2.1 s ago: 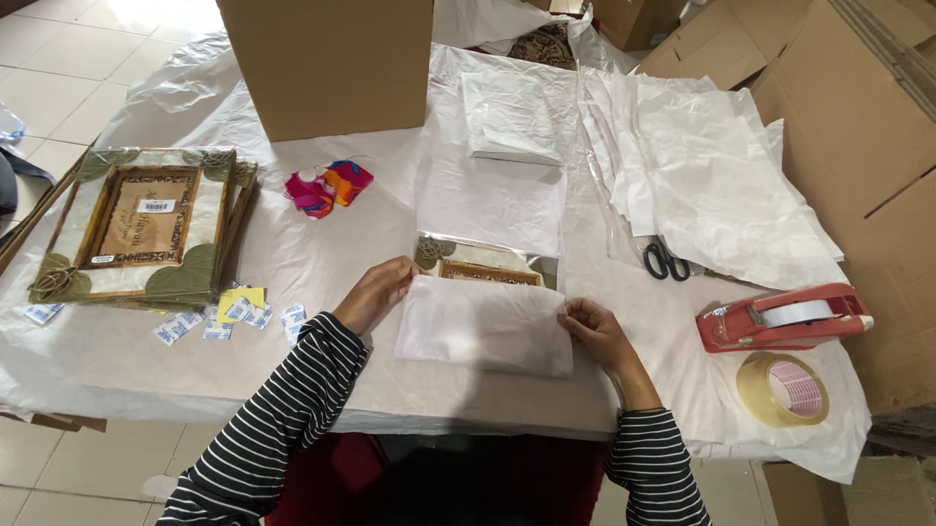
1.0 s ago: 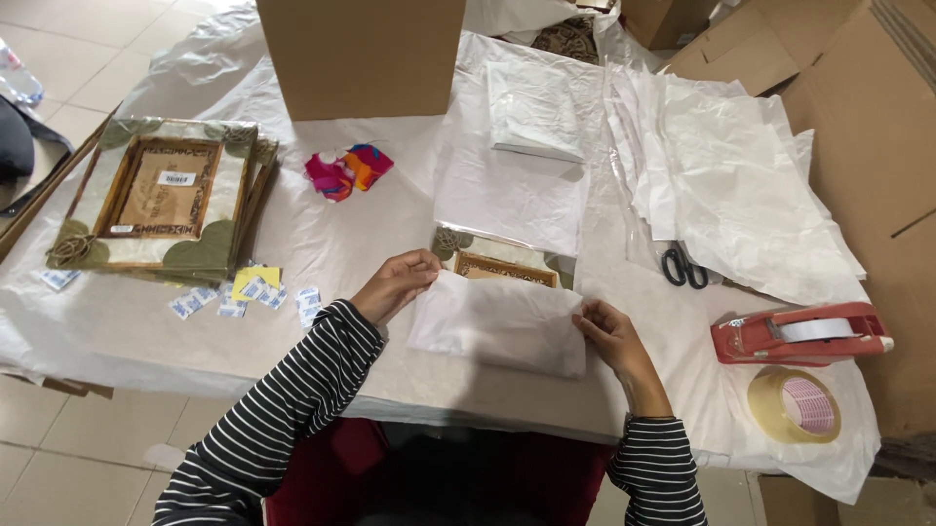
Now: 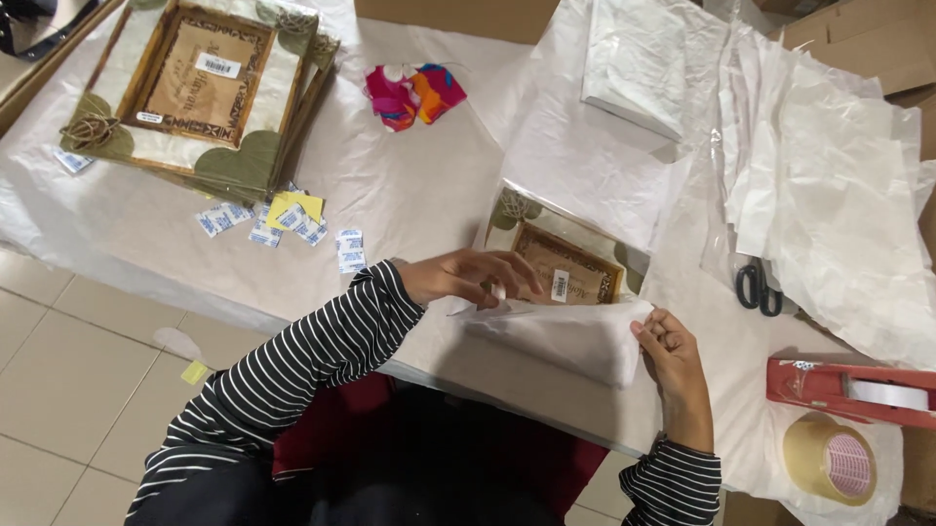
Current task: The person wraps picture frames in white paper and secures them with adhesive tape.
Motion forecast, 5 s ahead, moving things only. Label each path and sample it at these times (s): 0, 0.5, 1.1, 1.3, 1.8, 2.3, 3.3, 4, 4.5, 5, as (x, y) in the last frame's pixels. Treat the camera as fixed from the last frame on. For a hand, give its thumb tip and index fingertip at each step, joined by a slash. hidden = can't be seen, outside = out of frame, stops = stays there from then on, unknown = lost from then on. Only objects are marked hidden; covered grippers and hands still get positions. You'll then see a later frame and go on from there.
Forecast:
white wrapping paper sheet: (559, 319) (557, 314) (551, 300) (556, 309) (556, 287) (555, 286) (521, 297) (447, 288) stops
picture frame with green leaf corners: (565, 275) (565, 275) (565, 275) (565, 275) (565, 275) (565, 275) (529, 256) (443, 254) stops
left hand: (499, 302)/(518, 301) (510, 287)/(515, 295) (497, 238)/(507, 235) (497, 240)/(484, 231) (494, 247)/(485, 245) (486, 240)/(482, 245) (442, 258)/(439, 256) (347, 295)/(353, 288) (348, 290)/(343, 300) (342, 275)/(343, 285)
right hand: (637, 327)/(643, 329) (634, 321)/(649, 333) (630, 316)/(646, 329) (632, 320)/(646, 330) (631, 318)/(648, 330) (632, 318)/(643, 319) (599, 323)/(608, 323) (539, 302)/(542, 300) stops

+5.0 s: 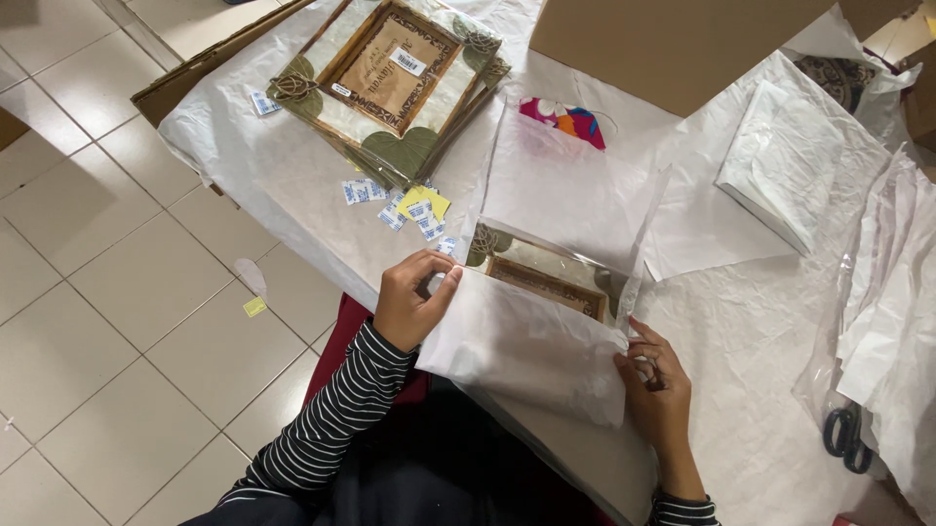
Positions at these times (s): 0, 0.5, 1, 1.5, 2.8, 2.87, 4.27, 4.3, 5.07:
white wrapping paper sheet: (541, 314) (540, 313) (539, 311) (540, 309) (599, 321) (610, 323) (645, 332) stops
picture frame with green leaf corners: (548, 283) (551, 283) (551, 281) (551, 280) (626, 302) (638, 306) (665, 312) stops
left hand: (458, 269)/(453, 278) (463, 269)/(454, 280) (458, 269)/(457, 273) (461, 268)/(457, 263) (526, 270)/(517, 268) (539, 274)/(529, 265) (593, 270)/(588, 255) (594, 270)/(588, 255) (595, 268)/(580, 263)
right hand: (618, 359)/(623, 361) (618, 359)/(626, 362) (619, 355)/(623, 358) (624, 343)/(633, 335) (681, 359)/(681, 361) (692, 366)/(690, 369) (713, 382)/(713, 383) (713, 383)/(713, 382) (721, 376)/(729, 374)

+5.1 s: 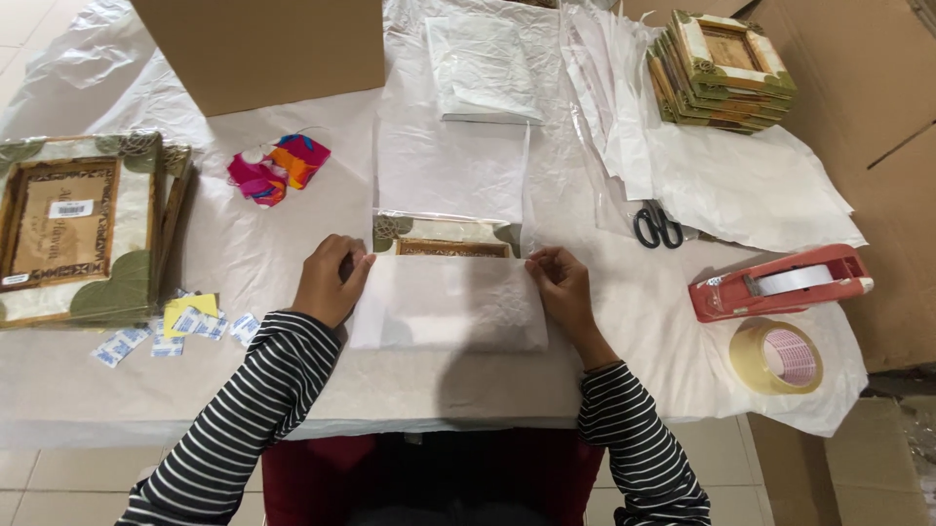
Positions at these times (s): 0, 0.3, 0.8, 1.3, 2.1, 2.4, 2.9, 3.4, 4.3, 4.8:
left hand: (372, 256)/(359, 261) (370, 251)/(361, 259) (373, 251)/(367, 221) (380, 260)/(378, 206) (377, 261)/(374, 208) (380, 261)/(377, 207) (380, 262)/(379, 206) (379, 262)/(378, 202) stops
right hand: (526, 261)/(531, 255) (526, 262)/(529, 260) (523, 267)/(532, 226) (518, 271)/(519, 224) stops

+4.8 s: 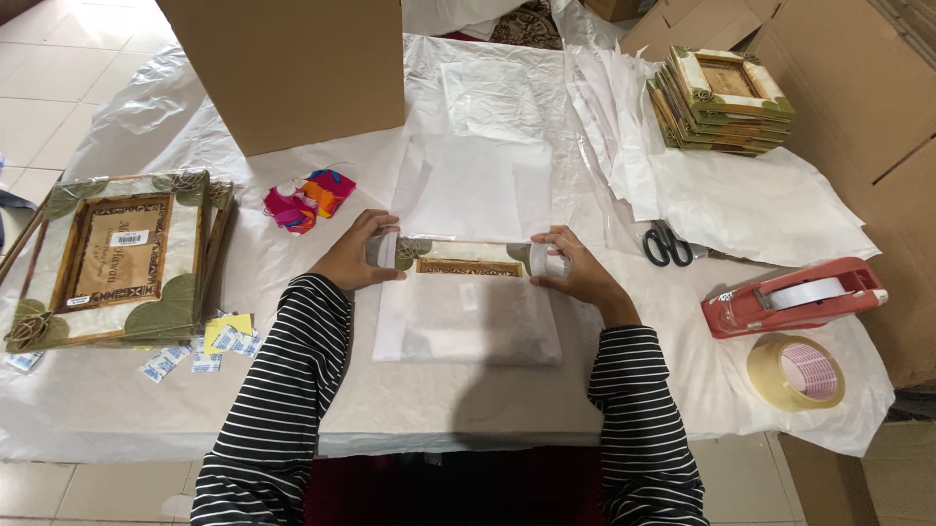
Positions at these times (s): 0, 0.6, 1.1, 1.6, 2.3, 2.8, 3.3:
left hand: (403, 281)/(397, 223) (401, 282)/(395, 224) (401, 282)/(389, 211) (399, 281)/(384, 200) (400, 277)/(404, 247) (393, 287)/(402, 280) (393, 298)/(401, 291)
right hand: (529, 286)/(531, 242) (524, 285)/(523, 246) (530, 284)/(527, 240) (530, 285)/(530, 244) (532, 282)/(556, 252) (541, 289)/(541, 289) (542, 294)/(543, 300)

